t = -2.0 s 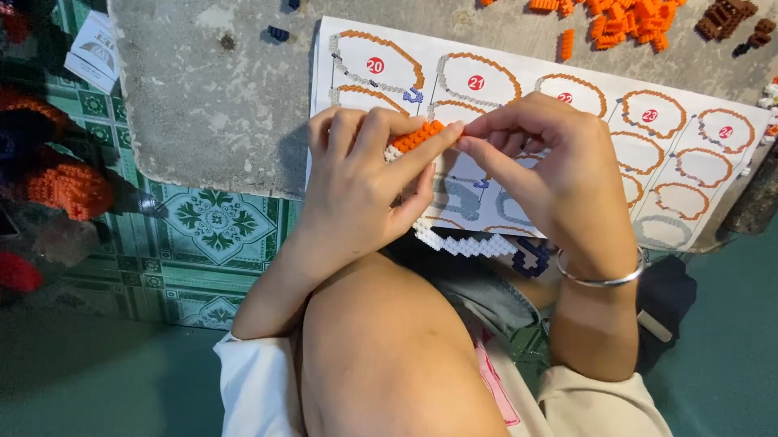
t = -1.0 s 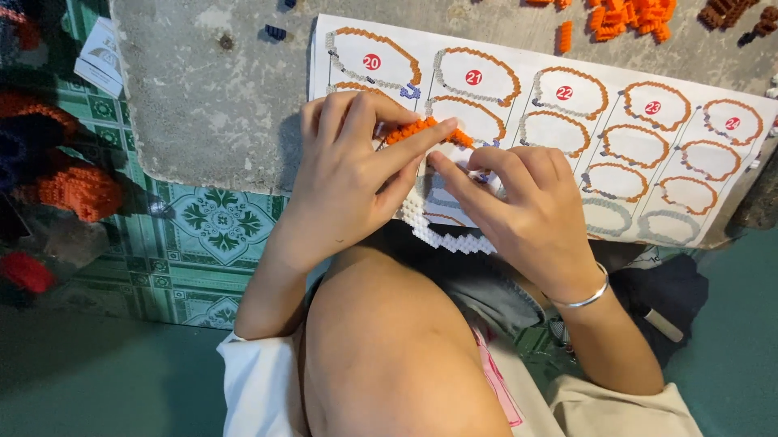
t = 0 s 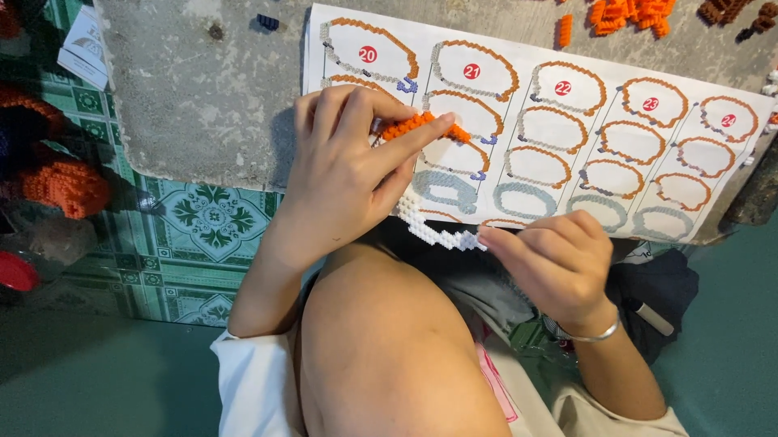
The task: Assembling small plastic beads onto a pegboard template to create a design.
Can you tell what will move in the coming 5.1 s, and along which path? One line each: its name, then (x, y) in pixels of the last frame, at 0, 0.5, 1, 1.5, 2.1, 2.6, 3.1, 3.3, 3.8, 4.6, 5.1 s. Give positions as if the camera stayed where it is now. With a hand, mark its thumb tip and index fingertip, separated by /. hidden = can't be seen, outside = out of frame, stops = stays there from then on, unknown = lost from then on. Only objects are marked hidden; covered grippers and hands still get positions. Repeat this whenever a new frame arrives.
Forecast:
orange, white and navy block assembly: (411, 214) (408, 212) (408, 208) (442, 173) (424, 168) (423, 168) (423, 168) (423, 168) (423, 168) (386, 211) (386, 211)
small orange block: hidden hidden hidden hidden hidden hidden hidden (526, 60) (503, 84) (478, 110) (467, 117)
left hand: (404, 143)/(452, 116) (402, 142)/(449, 115) (324, 105)/(349, 42) (327, 134)/(321, 126) (348, 134)/(365, 132) (350, 136)/(366, 134) (348, 137)/(361, 136) (351, 137)/(364, 134) (367, 138)/(363, 119) (432, 102)/(441, 87) (432, 103)/(440, 87)
right hand: (486, 233)/(489, 232) (572, 291)/(603, 292) (470, 261)/(476, 260) (545, 197)/(534, 179) (491, 206)/(492, 200) (568, 41)/(584, 28) unknown

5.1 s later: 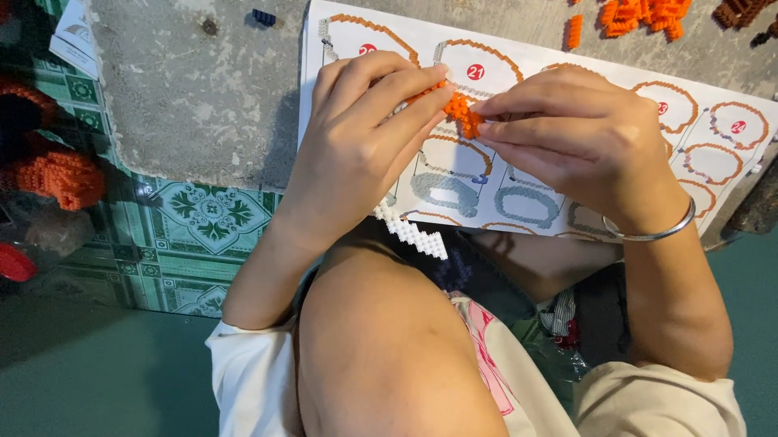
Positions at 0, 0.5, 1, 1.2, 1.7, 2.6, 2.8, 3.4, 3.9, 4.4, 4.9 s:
orange, white and navy block assembly: (388, 215) (387, 215) (386, 213) (383, 213) (384, 217) (419, 185) (436, 203) stops
small orange block: hidden hidden hidden hidden hidden hidden hidden hidden hidden (526, 109) (502, 127)
left hand: (439, 105)/(448, 89) (440, 105)/(446, 92) (442, 110)/(447, 95) (440, 110)/(444, 93) (441, 113)/(449, 93) (418, 114)/(419, 55) (244, 77)/(243, 29) (352, 140)/(366, 133) stops
right hand: (477, 141)/(486, 137) (478, 141)/(485, 139) (480, 132)/(476, 125) (480, 131)/(479, 138) (481, 130)/(485, 144) (508, 238)/(513, 224) (553, 235)/(559, 196) (477, 172)/(485, 131) (530, 13)/(554, 26) (546, 109)/(537, 113) (509, 128)/(515, 141)

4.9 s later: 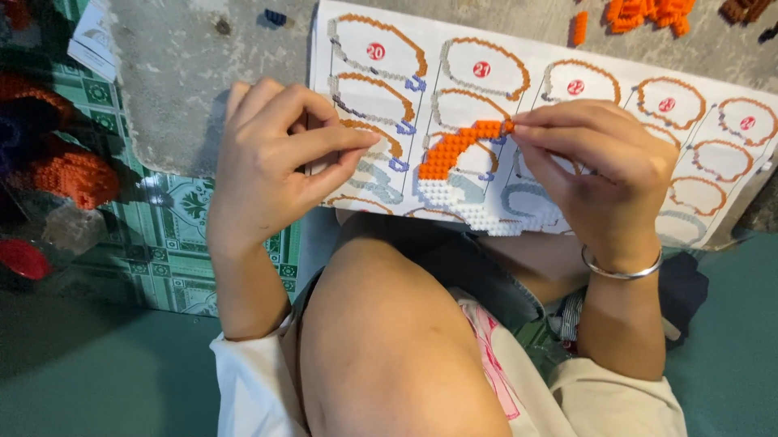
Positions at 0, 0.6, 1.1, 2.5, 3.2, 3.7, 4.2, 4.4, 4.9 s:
right hand: (515, 127)/(521, 140) (511, 126)/(517, 140) (512, 129)/(520, 142) (523, 140)/(513, 147) (511, 122)/(514, 122) (524, 115)/(528, 99) outside/(624, 23) outside/(613, 7) (547, 115)/(541, 121)

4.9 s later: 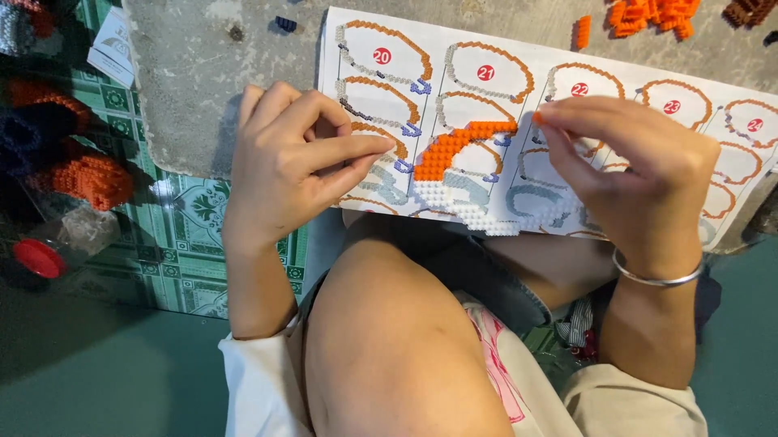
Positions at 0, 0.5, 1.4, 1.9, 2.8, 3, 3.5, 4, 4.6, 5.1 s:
small orange block: (537, 118) (523, 124) (516, 126) (517, 127) (513, 125) (513, 125) hidden hidden hidden hidden
small orange block: hidden hidden hidden hidden hidden hidden hidden (621, 14) (578, 77) (545, 124)
right hand: (550, 116)/(544, 121) (536, 127)/(529, 125) (531, 129)/(525, 129) (535, 131)/(525, 128) (522, 123)/(523, 140) (536, 126)/(523, 135) (622, 23)/(641, 6) (634, 15)/(637, 17) (566, 125)/(563, 127) (555, 125)/(555, 119)

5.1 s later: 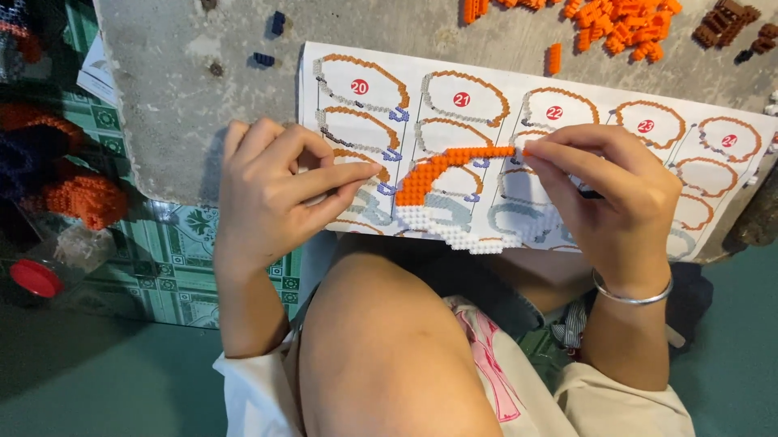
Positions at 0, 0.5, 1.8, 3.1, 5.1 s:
orange, white and navy block assembly: (418, 221) (418, 221) (415, 220) (438, 191) (438, 145)
left hand: (364, 168)/(376, 165) (361, 166)/(376, 166) (363, 173)/(373, 170) (281, 149)/(288, 144) (558, 213)/(561, 206)
right hand: (535, 151)/(533, 146) (532, 152)/(523, 150) (522, 151)/(518, 142) (715, 166)/(706, 154) unknown

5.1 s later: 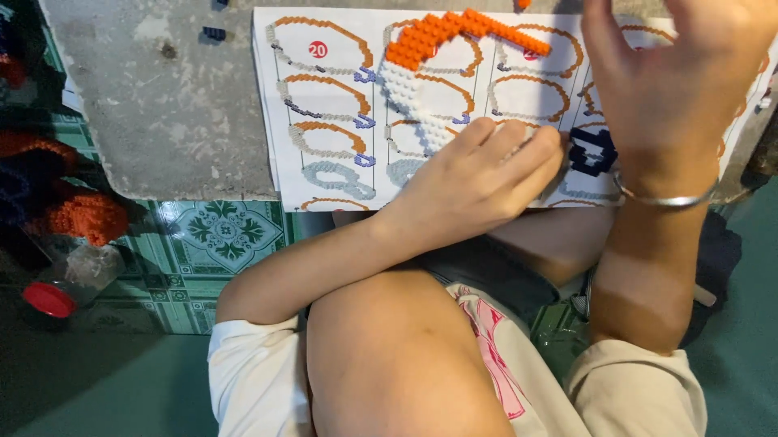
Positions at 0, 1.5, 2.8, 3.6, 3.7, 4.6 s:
orange, white and navy block assembly: (405, 97) (395, 77) (396, 87) stops
left hand: (541, 152)/(546, 146) (496, 162)/(500, 157) (492, 160)/(496, 155) (491, 161)/(496, 156) (488, 161)/(497, 157) (483, 159)/(494, 158)

